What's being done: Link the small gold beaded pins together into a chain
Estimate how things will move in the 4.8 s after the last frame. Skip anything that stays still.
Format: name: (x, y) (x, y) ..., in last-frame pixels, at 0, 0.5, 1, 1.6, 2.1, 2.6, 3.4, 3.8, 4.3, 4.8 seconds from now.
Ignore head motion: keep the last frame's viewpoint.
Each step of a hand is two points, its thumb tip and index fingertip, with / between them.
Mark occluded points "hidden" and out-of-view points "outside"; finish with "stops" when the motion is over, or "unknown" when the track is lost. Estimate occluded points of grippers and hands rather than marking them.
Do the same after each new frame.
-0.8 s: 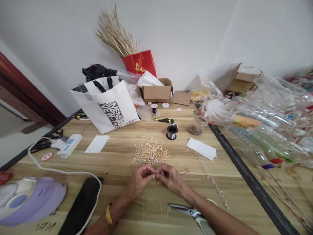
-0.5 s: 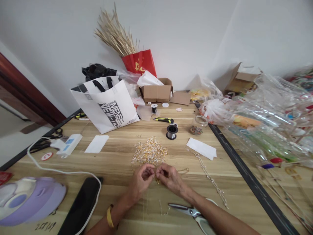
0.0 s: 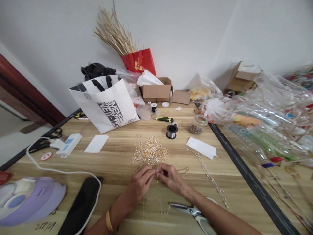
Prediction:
left hand: (153, 174)/(157, 173) (154, 174)/(155, 177) (155, 171)/(153, 173) (154, 170)/(152, 172) (153, 169)/(152, 172) (154, 170)/(152, 172) (154, 172)/(153, 172) (155, 172)/(153, 172) (155, 173)/(153, 173) (154, 170)/(151, 170)
right hand: (157, 175)/(157, 177) (158, 174)/(158, 177) (162, 169)/(158, 163) (156, 175)/(155, 177) (157, 178)/(154, 173) (158, 174)/(156, 178) (157, 176)/(155, 174) (157, 175)/(156, 176) (158, 173)/(158, 177) (157, 175)/(155, 174)

